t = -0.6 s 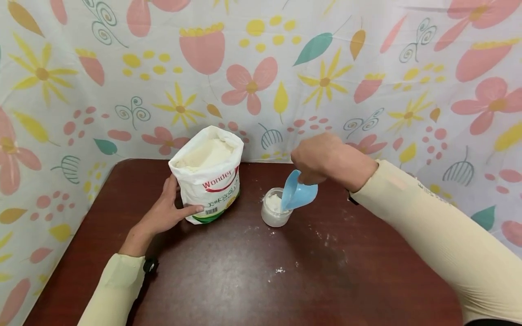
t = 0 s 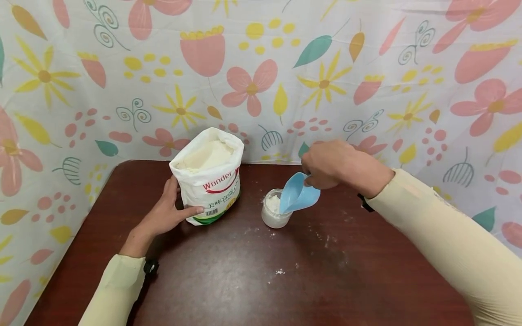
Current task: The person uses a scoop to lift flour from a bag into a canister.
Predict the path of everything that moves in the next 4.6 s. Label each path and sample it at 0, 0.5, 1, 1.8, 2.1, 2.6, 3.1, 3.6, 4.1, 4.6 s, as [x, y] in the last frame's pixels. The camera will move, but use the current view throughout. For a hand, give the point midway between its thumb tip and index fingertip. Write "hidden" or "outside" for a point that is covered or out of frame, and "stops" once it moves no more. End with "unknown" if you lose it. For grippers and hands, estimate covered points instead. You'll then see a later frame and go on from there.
light blue plastic scoop: [299, 195] [303, 196] [308, 198] [318, 190] [321, 188] [317, 197] [318, 195] [320, 197] [326, 198] [327, 200]
right hand: [320, 183] [331, 188] [345, 200] [350, 208] [348, 211] [337, 218] [336, 220] [334, 224] stops

